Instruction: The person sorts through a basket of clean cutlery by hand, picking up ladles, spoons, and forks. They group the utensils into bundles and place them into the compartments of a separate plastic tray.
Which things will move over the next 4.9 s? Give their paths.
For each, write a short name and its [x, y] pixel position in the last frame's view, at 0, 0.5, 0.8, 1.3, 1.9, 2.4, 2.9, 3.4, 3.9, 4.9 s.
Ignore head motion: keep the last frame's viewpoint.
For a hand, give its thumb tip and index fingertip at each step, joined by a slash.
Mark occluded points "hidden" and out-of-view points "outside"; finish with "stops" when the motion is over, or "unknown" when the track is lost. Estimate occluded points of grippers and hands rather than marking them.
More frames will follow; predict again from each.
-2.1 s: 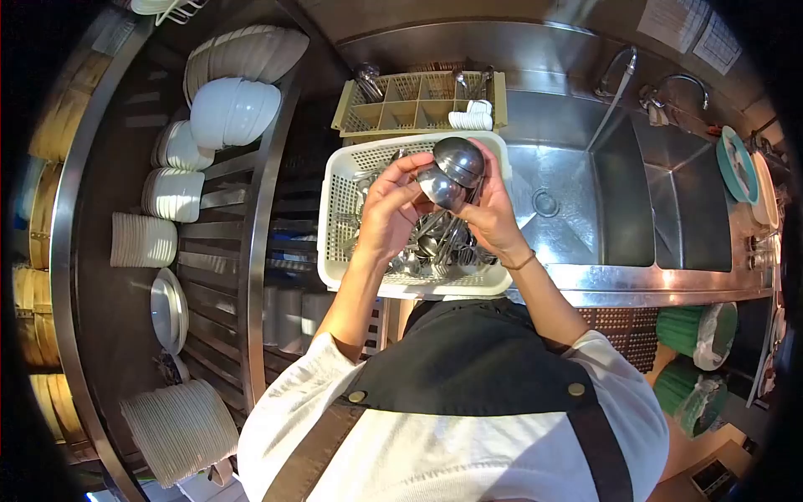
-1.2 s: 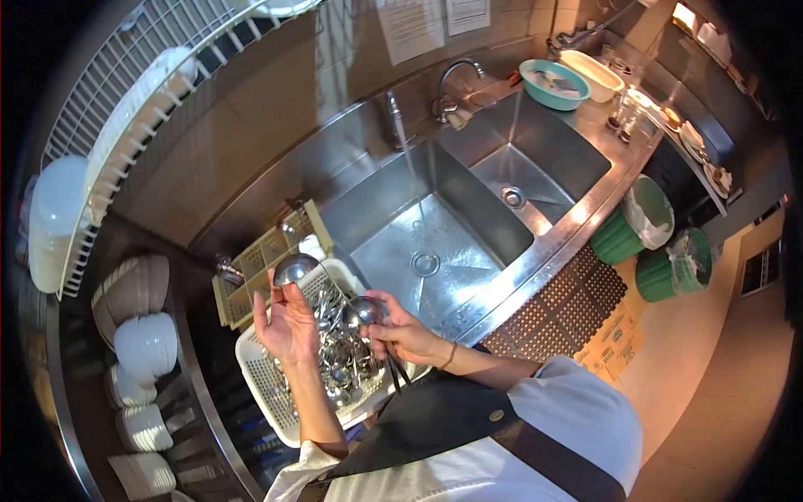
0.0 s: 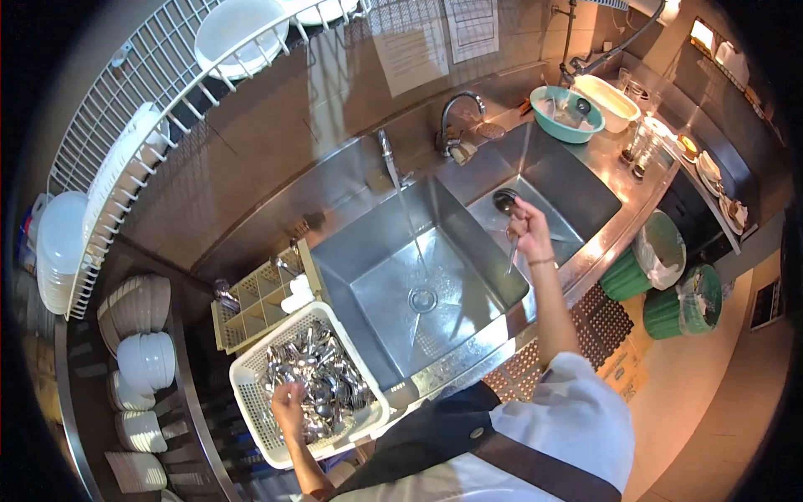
bunch of steel ladles: [508, 210] [398, 334] [373, 348] [370, 359] [286, 394] [307, 365] [339, 368] [413, 341] [397, 351] [323, 348]
left hand: [295, 388]/[296, 385] [283, 401]/[278, 392] [288, 406]/[281, 397] [307, 400]/[310, 400] [235, 394]/[243, 389] [269, 391]/[262, 377] [281, 380]/[278, 369] [302, 366]/[303, 357] [325, 349]/[329, 343] [292, 351]/[289, 345]
right hand: [519, 196]/[525, 209] [393, 328]/[378, 332] [368, 335]/[354, 342] [360, 349]/[358, 365] [287, 389]/[271, 375] [302, 372]/[297, 376] [338, 366]/[330, 370] [404, 330]/[394, 335] [385, 353]/[381, 348] [327, 349]/[318, 350]

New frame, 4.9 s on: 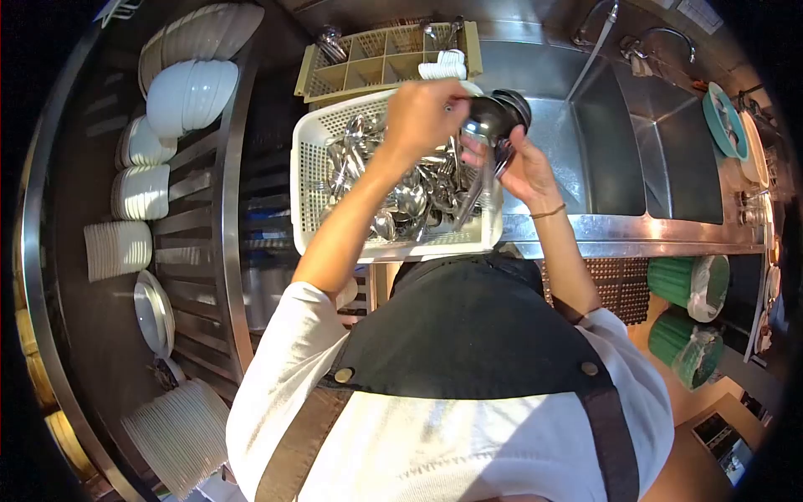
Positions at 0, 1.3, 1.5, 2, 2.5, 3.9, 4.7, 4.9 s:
bunch of steel ladles: [502, 123] [517, 173] [500, 162] [495, 176] [506, 164] [450, 138] [426, 171] [456, 165]
left hand: [467, 104]/[464, 95] [318, 204]/[320, 206] [345, 242]/[343, 239] [347, 239]/[350, 236] [336, 243]/[334, 237] [400, 137]/[421, 125] [381, 128]/[412, 118] [345, 159]/[357, 149]
right hand: [510, 126]/[490, 122] [529, 159]/[525, 181] [509, 152]/[472, 150] [501, 155]/[450, 165] [488, 152]/[478, 153] [434, 142]/[428, 129] [415, 173]/[400, 168] [441, 166]/[427, 168]

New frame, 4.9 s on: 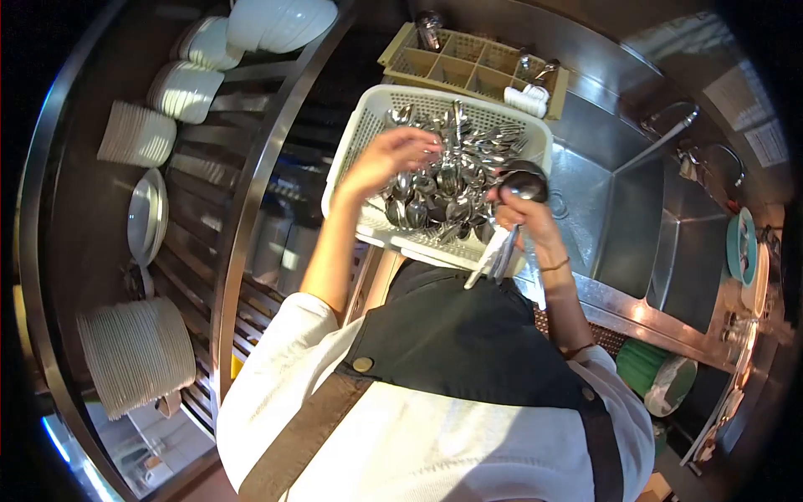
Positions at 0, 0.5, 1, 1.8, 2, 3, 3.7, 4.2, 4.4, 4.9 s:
bunch of steel ladles: [518, 195] [527, 188] [528, 189] [537, 192] [529, 185] [493, 213] [476, 205] [489, 199] [487, 202] [462, 155]
large steel spoon: hidden hidden [379, 196] [394, 126] [399, 107] hidden hidden hidden hidden hidden
left hand: [422, 144]/[433, 140] [395, 204]/[392, 199] [391, 194]/[389, 194] [394, 125]/[395, 122] [386, 98]/[392, 96] [453, 173]/[484, 182] [496, 141]/[501, 163] [490, 152]/[493, 170] [511, 165]/[515, 174] [473, 133]/[478, 122]
right hand: [506, 189]/[491, 186] [514, 176]/[498, 180] [518, 179]/[502, 180] [531, 182]/[524, 175] [524, 180]/[519, 173] [486, 220]/[472, 216] [475, 221]/[463, 200] [483, 205]/[465, 210] [478, 207]/[459, 212] [458, 180]/[452, 173]

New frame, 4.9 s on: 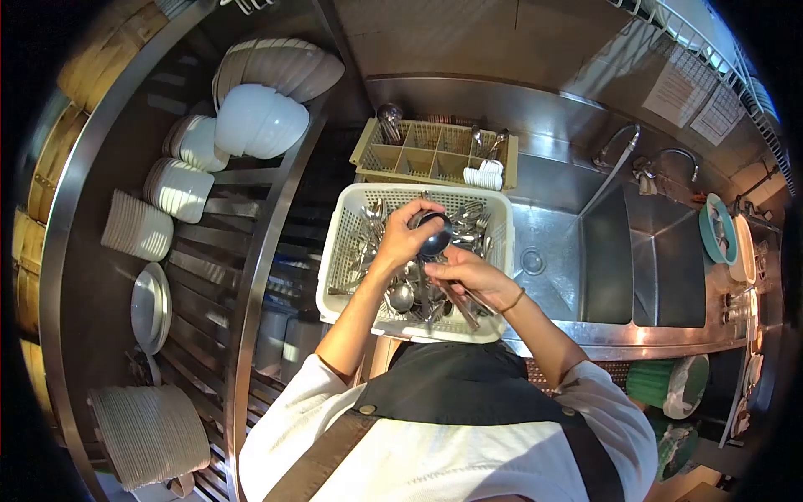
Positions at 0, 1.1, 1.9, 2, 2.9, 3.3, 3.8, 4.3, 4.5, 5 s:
bunch of steel ladles: [433, 242] [428, 222] [373, 100] [379, 103] [389, 124] stops
left hand: [437, 224]/[440, 213] [446, 235]/[444, 199] [378, 75]/[369, 65] [389, 79]/[383, 70] [298, 130]/[338, 132] [305, 495]/[343, 470] unknown
right hand: [430, 268]/[425, 263] [424, 258]/[427, 256] [506, 297]/[512, 275] [519, 315]/[527, 298] outside/[497, 491] outside/[569, 495] [670, 480]/[662, 467] [700, 474]/[693, 467] [709, 480]/[702, 473] [500, 262]/[493, 266]

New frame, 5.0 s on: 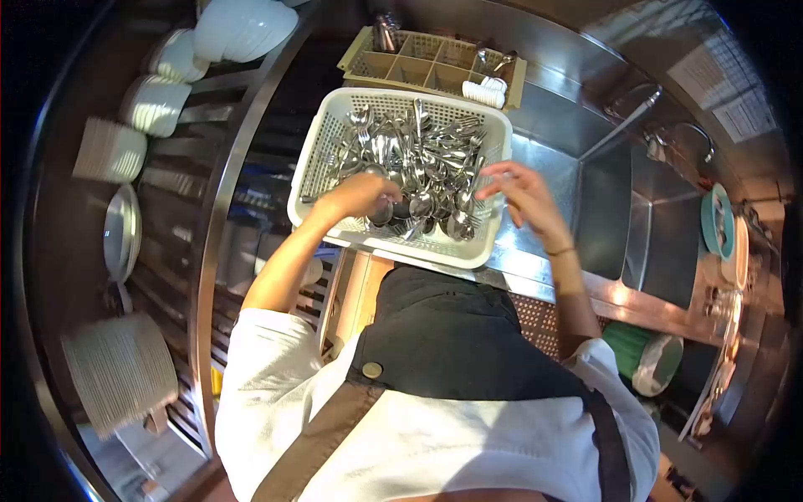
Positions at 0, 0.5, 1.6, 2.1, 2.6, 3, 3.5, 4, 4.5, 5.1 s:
bunch of steel spoons: hidden hidden hidden hidden [401, 172] [435, 161] [466, 165] [463, 176] [460, 168] [430, 183]
left hand: [382, 200]/[397, 196] [380, 208]/[382, 198] [348, 173]/[334, 173] [344, 125]/[338, 121] [326, 203]/[318, 188] [309, 169]/[299, 160] [364, 118]/[351, 114] [345, 83]/[343, 83] [394, 117]/[400, 117] [408, 126]/[434, 146]
right hand: [495, 175]/[485, 180] [422, 213]/[427, 205] [438, 211]/[432, 208] [389, 158]/[393, 119] [391, 178]/[405, 180] [432, 153]/[431, 149] [441, 155]/[447, 159] [451, 166]/[460, 145] [442, 151]/[445, 147] [414, 179]/[425, 158]

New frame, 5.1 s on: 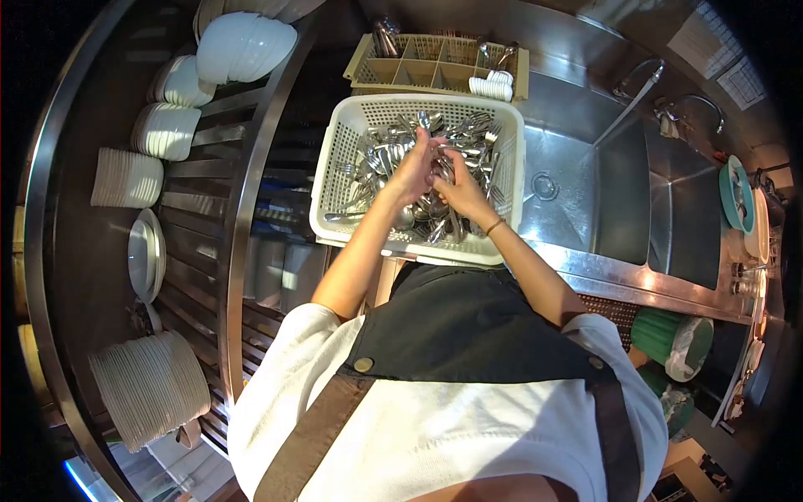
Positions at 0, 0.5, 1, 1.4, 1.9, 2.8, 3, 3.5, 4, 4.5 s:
bunch of steel spoons: [447, 182] [457, 204] [482, 186] [536, 190] [535, 186] [509, 132] [512, 128] [528, 180] [495, 142] [506, 177]
steel ladle: [403, 218] [393, 217] [344, 154] [359, 47] hidden hidden hidden hidden hidden hidden
left hand: [419, 128]/[448, 145] [385, 215]/[373, 198] [326, 131]/[325, 131] [345, 44]/[348, 38] [434, 113]/[427, 111] [453, 89]/[450, 92] [488, 109]/[488, 117] [452, 168]/[454, 163] [482, 119]/[483, 112] [433, 169]/[432, 159]
right hand: [431, 180]/[440, 158] [441, 202]/[440, 195] [460, 169]/[465, 176] [521, 170]/[524, 180] [530, 163]/[529, 171] [486, 123]/[505, 120] [490, 118]/[514, 108] [519, 155]/[519, 151] [477, 126]/[488, 113] [488, 162]/[494, 150]

